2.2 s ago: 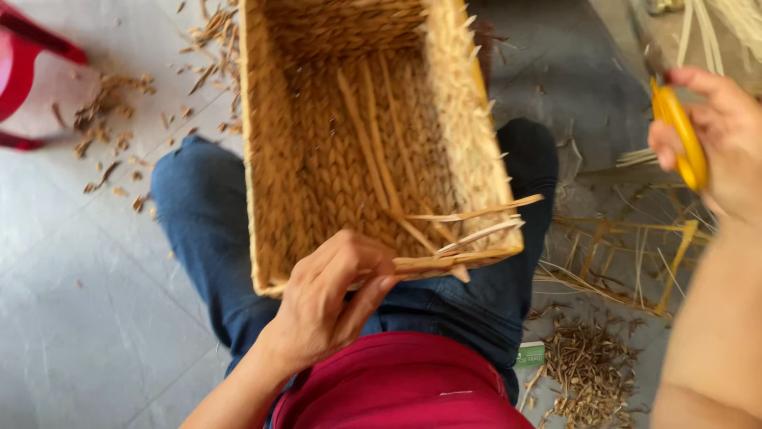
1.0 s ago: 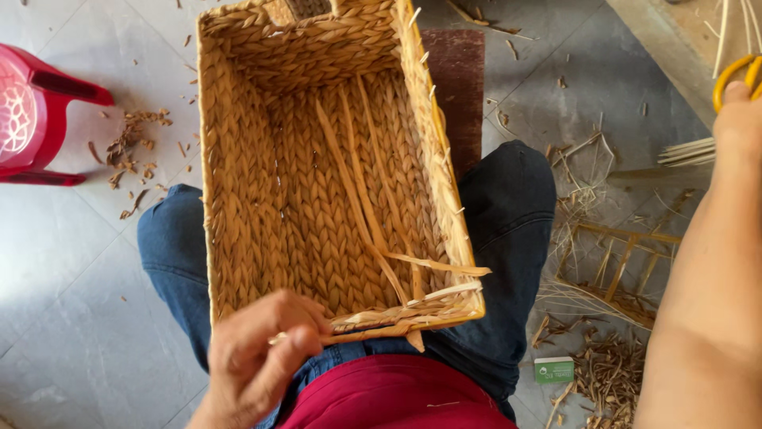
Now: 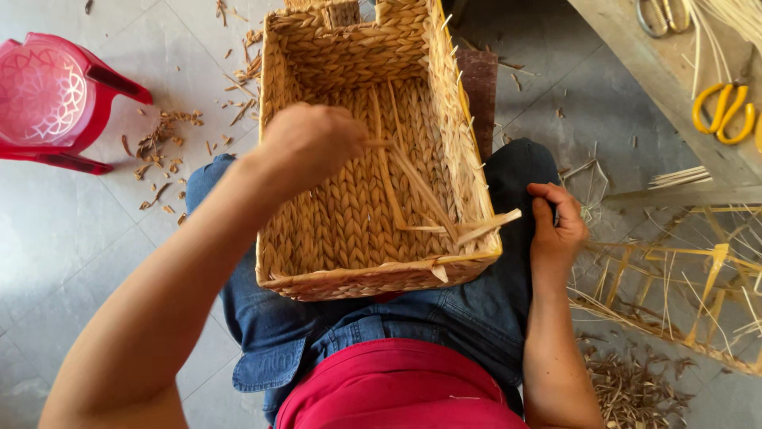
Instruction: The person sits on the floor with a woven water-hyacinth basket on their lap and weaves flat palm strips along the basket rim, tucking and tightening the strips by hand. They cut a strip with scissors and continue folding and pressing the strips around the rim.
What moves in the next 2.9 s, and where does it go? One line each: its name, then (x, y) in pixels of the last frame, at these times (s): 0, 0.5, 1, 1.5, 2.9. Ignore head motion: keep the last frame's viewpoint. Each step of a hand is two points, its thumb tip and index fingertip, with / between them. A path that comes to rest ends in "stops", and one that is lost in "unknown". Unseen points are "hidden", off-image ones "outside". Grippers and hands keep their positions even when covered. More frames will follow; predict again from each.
woven water-hyacinth basket: (371, 149) (371, 149) (371, 149) (371, 149) (375, 169)
long flat palm strip: (419, 185) (545, 297) (543, 296) (677, 383) (461, 270)
left hand: (365, 137)/(354, 145) (310, 276)/(306, 295) (451, 394)/(451, 380) (420, 335)/(434, 321) (432, 274)/(427, 270)
right hand: (538, 195)/(537, 183) (508, 345)/(495, 292) (572, 276)/(554, 268) (723, 310)/(725, 300) (458, 290)/(461, 285)

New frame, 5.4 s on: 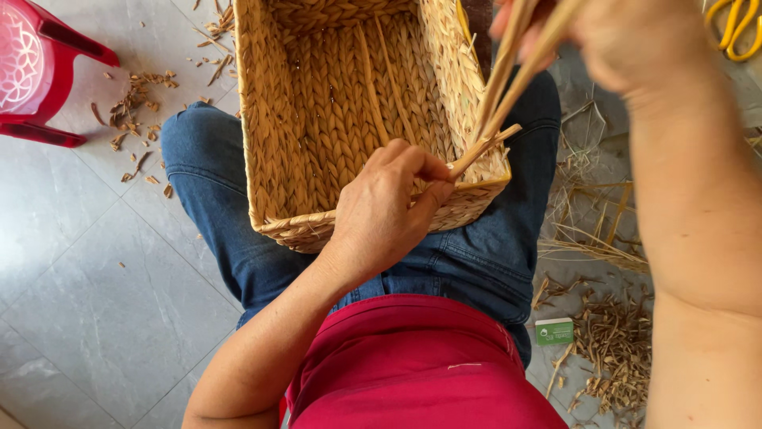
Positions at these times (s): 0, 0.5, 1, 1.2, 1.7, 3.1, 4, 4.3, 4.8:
long flat palm strip: (518, 77) (472, 79) (463, 82) (448, 79) (441, 98) (472, 232) (615, 193) (517, 57) (489, 54)
left hand: (447, 187)/(437, 182) (446, 187)/(436, 180) (448, 187)/(438, 179) (447, 185)/(440, 179) (445, 177)/(435, 179) (448, 172)/(433, 176) (437, 189)/(451, 175) (462, 183)/(452, 173) (463, 170)/(453, 173)

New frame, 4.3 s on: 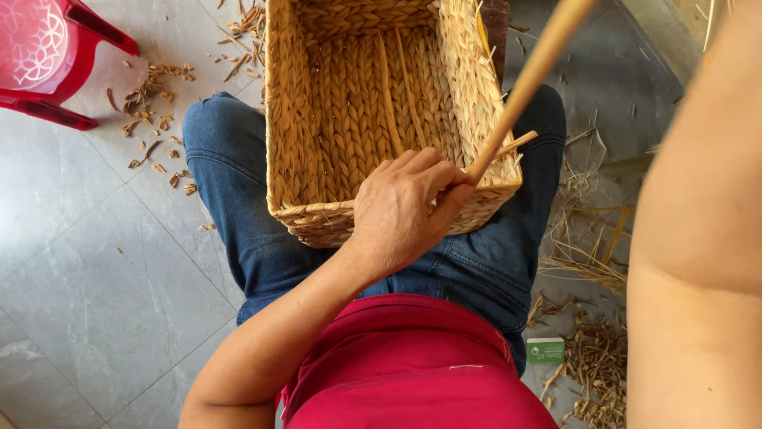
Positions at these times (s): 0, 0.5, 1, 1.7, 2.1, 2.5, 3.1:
long flat palm strip: (530, 81) (503, 76) (490, 71) (479, 87) (463, 94) (449, 104) (529, 249)
left hand: (470, 196)/(460, 186) (471, 184)/(461, 185) (459, 180)/(455, 183) (469, 199)/(454, 188) (465, 195)/(449, 190) (462, 183)/(450, 184) (465, 178)/(451, 183)
right hand: (577, 45)/(562, 39) outside/(553, 2) unknown

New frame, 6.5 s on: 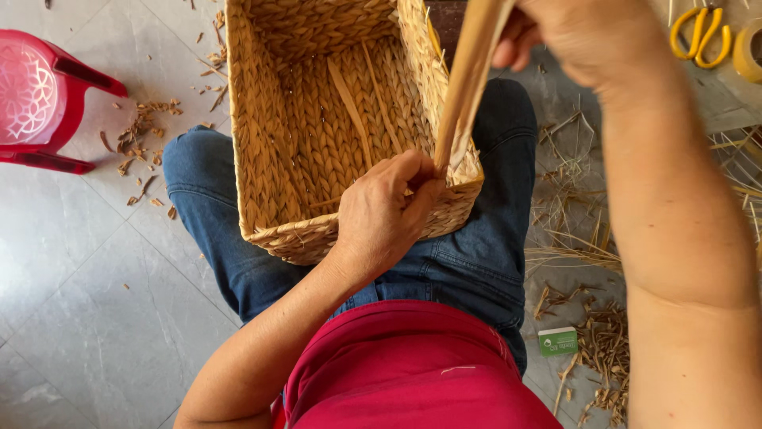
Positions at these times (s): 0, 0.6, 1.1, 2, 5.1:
long flat palm strip: (470, 66) (437, 83) (425, 84) (422, 110) (511, 96)
left hand: (441, 183)/(431, 174) (442, 199)/(427, 184) (438, 195)/(431, 186) (438, 185)/(429, 182) (462, 196)/(442, 193)
right hand: outside/(479, 12) (442, 10)/(435, 41) (430, 65)/(419, 73) (456, 211)/(459, 194) outside/(475, 24)

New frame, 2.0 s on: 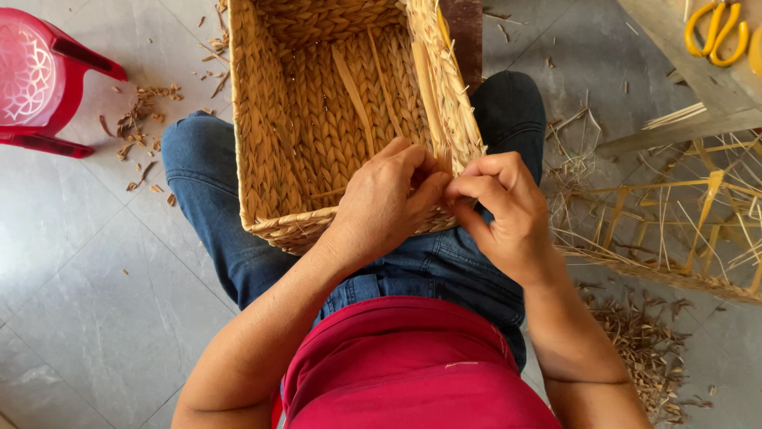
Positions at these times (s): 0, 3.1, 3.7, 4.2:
long flat palm strip: (430, 101) (523, 89) (475, 78) (434, 83)
left hand: (444, 179)/(434, 176) (467, 191)/(447, 187) (463, 199)/(445, 180) (451, 173)/(436, 180)
right hand: (460, 206)/(465, 189) outside/(488, 13) (452, 53)/(443, 75) (484, 199)/(478, 181)

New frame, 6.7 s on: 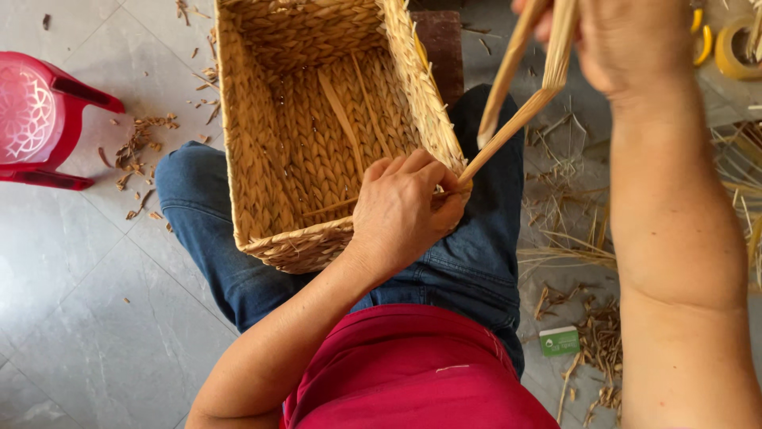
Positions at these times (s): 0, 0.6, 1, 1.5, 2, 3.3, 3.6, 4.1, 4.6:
long flat palm strip: (548, 83) (511, 97) (466, 72) (455, 93) (610, 255) (563, 100) (545, 91) (543, 101) (498, 92)

